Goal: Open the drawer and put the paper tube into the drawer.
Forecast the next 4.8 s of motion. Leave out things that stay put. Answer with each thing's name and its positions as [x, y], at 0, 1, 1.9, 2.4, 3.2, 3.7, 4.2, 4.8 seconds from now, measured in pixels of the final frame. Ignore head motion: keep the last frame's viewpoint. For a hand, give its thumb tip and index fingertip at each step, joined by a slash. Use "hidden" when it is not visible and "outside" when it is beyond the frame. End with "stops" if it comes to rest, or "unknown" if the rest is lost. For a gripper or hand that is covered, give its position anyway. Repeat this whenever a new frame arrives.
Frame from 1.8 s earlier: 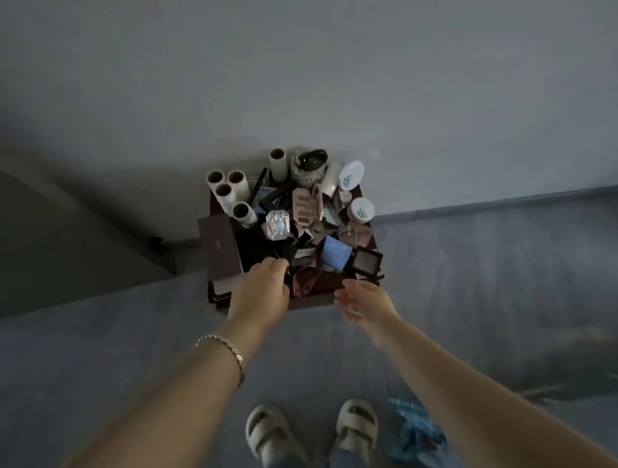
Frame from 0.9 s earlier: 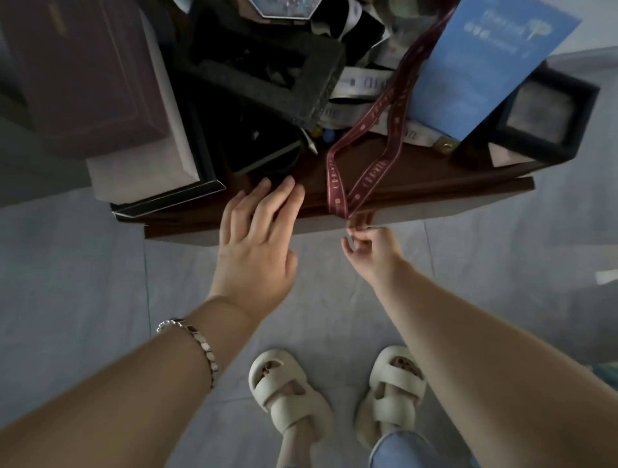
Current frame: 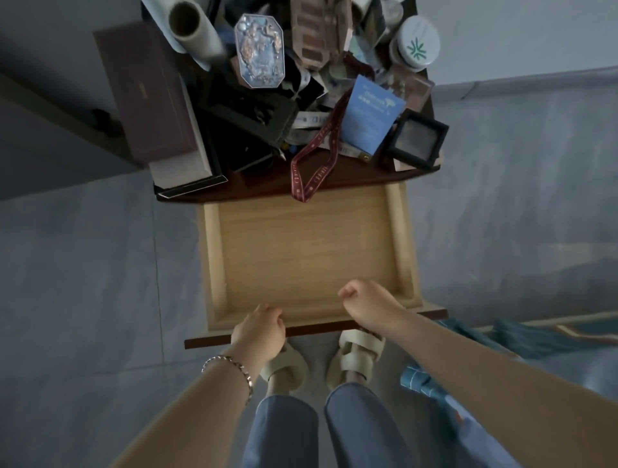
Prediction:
white paper tube: [154, 14] outside outside [232, 8] [301, 232] [258, 290] [243, 266] [229, 242]
white paper tube: hidden outside outside [162, 23] [268, 230] [252, 248] [256, 224] [247, 233]
white paper tube: outside outside outside [311, 4] [366, 248] [289, 280] [276, 254] [270, 245]
white paper tube: [196, 32] [195, 31] outside outside [334, 230] [288, 249] [302, 240] [297, 249]
left hand: [279, 312]/[281, 306] outside outside outside [278, 172]/[288, 194] [270, 211]/[262, 232] [270, 231]/[245, 222] [263, 250]/[226, 226]
right hand: [348, 296]/[335, 291] [181, 34]/outside outside outside [310, 188]/[323, 192] [271, 206]/[278, 224] [280, 232]/[295, 229] [282, 248]/[298, 249]

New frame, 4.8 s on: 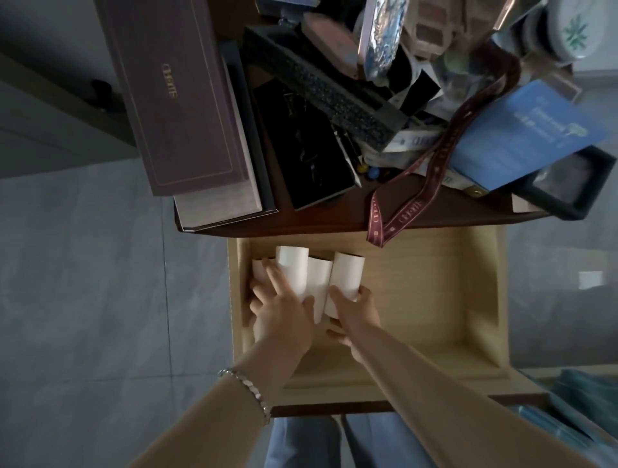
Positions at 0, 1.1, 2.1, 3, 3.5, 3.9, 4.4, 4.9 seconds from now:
white paper tube: [263, 272] [263, 245] hidden hidden hidden hidden hidden [264, 247]
white paper tube: [292, 270] [319, 244] stops
white paper tube: [318, 285] [347, 243] stops
white paper tube: [345, 283] [355, 241] hidden hidden hidden hidden hidden hidden
left hand: [309, 291]/[263, 258] [260, 268]/[260, 253] [318, 183]/[336, 179] outside outside outside outside outside
right hand: [331, 286]/[346, 284] [342, 252]/[340, 247] [396, 198]/[369, 207] outside outside unknown

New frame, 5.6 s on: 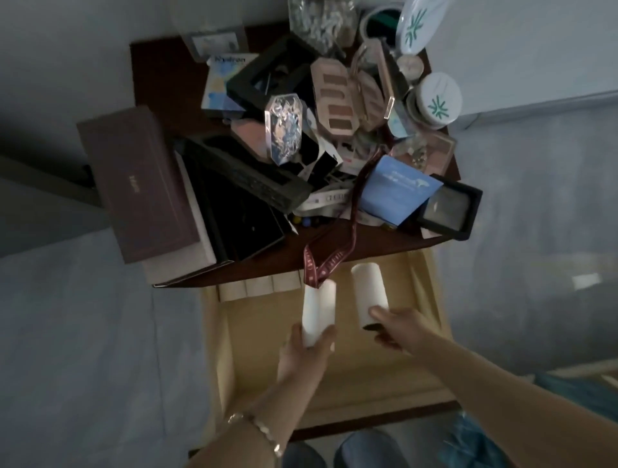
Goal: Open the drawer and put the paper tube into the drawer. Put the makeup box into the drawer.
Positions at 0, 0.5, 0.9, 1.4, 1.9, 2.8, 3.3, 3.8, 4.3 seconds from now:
white paper tube: [319, 312] [343, 274] stops
white paper tube: [370, 294] [366, 270] stops
pink eyeshadow palette: [351, 92] [351, 92] [351, 92] [350, 93] [357, 104] [401, 314] [396, 274] stops
left hand: [331, 322]/[313, 321] [345, 293]/[341, 287] unknown
right hand: [367, 310]/[369, 325] [365, 277]/[370, 265] [372, 295]/[365, 288] [380, 60]/[408, 49] [418, 101]/[406, 108] [417, 323]/[402, 328] [400, 293]/[421, 285] [401, 297]/[401, 284] [252, 119]/[293, 76]

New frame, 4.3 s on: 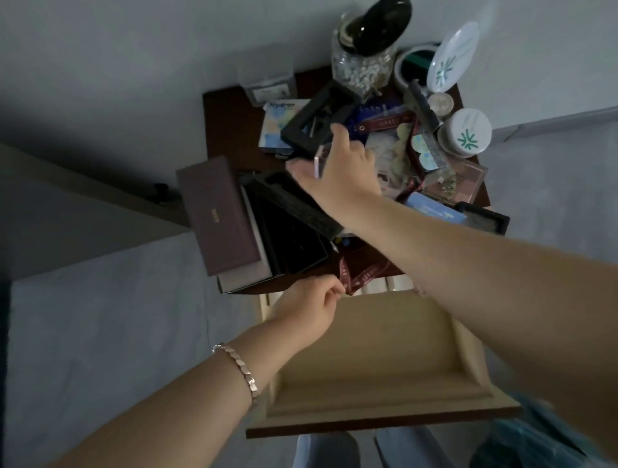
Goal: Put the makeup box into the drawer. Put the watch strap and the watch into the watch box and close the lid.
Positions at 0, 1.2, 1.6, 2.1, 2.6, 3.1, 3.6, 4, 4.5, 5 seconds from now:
ornate silver makeup compact: [317, 166] [413, 335] [432, 282] [433, 281] hidden hidden hidden hidden hidden hidden
maroon watch box lid: [216, 215] [216, 215] [216, 215] [216, 215] [216, 215] [218, 198] [272, 226] [241, 218] [261, 249] [264, 243]
maroon watch box base: hidden hidden hidden hidden hidden [180, 211] [200, 234] [218, 244] [239, 254] [242, 250]
left hand: [331, 287]/[345, 292] [399, 303]/[403, 305] [374, 302]/[386, 301] [355, 296]/[372, 296] [188, 224]/[174, 207] [169, 216]/[187, 210] [134, 205]/[202, 208] [188, 239]/[205, 236] [218, 235]/[218, 199] [215, 221]/[218, 191]
right hand: [298, 163]/[331, 124] [400, 343]/[395, 331] [429, 295]/[442, 291] unknown

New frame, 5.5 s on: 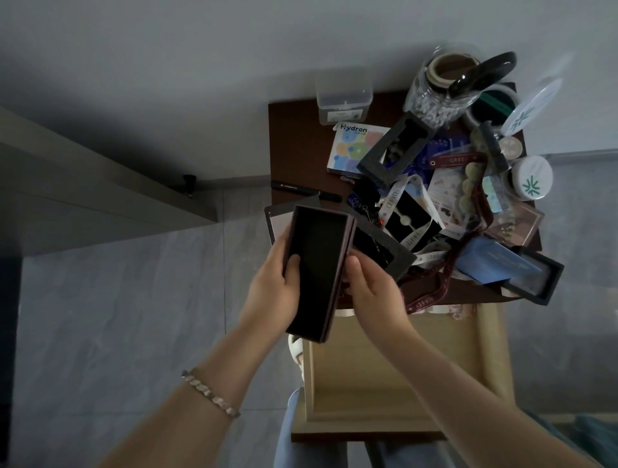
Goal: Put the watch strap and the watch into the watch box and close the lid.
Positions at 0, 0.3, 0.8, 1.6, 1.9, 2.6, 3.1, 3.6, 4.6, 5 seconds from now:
maroon watch box lid: [344, 270] [326, 270] [334, 258] [351, 233] [343, 251] hidden hidden hidden hidden hidden
maroon watch box base: [317, 273] [299, 269] [305, 262] [328, 256] [317, 253] [341, 246] [338, 289] stops
dark foam watch insert: [381, 251] [356, 241] [328, 243] [327, 249] [318, 253] [341, 242] [338, 289] stops
dark red printed ribbon: [452, 259] [452, 259] [452, 259] [452, 259] [440, 271] [515, 199] hidden hidden hidden hidden
left hand: [299, 249]/[297, 216] [285, 254]/[283, 246] [288, 243]/[277, 215] [304, 241]/[296, 211] [292, 236]/[287, 219] [325, 214]/[327, 206] unknown
right hand: [348, 259]/[332, 252] [360, 271]/[378, 210] [324, 286]/[328, 261] [340, 304]/[330, 290] [415, 277]/[406, 260] [473, 218]/[470, 201] unknown

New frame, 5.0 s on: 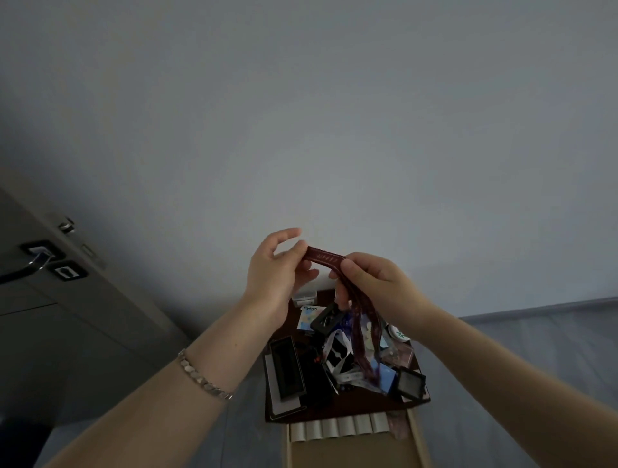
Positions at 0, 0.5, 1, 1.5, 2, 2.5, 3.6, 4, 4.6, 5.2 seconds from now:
dark red printed ribbon: [352, 290] [359, 294] [362, 305] [358, 313] [363, 288] [332, 288] [335, 286] [340, 309] [342, 308] [330, 327]
left hand: [304, 241]/[308, 229] [336, 267]/[355, 270] [328, 266]/[348, 263] [352, 321]/[364, 288] [336, 287]/[341, 280] [320, 273]/[335, 275] [331, 279]/[347, 283] [336, 291]/[340, 291] [330, 302]/[338, 315] [337, 309]/[342, 315]
right hand: [338, 263]/[328, 281] [332, 263]/[331, 282] [336, 286]/[340, 290] [335, 301]/[338, 303] [353, 288]/[352, 279] [329, 304]/[326, 284] [342, 305]/[340, 289] [331, 315]/[322, 291] [364, 313]/[350, 307] [335, 345]/[325, 324]

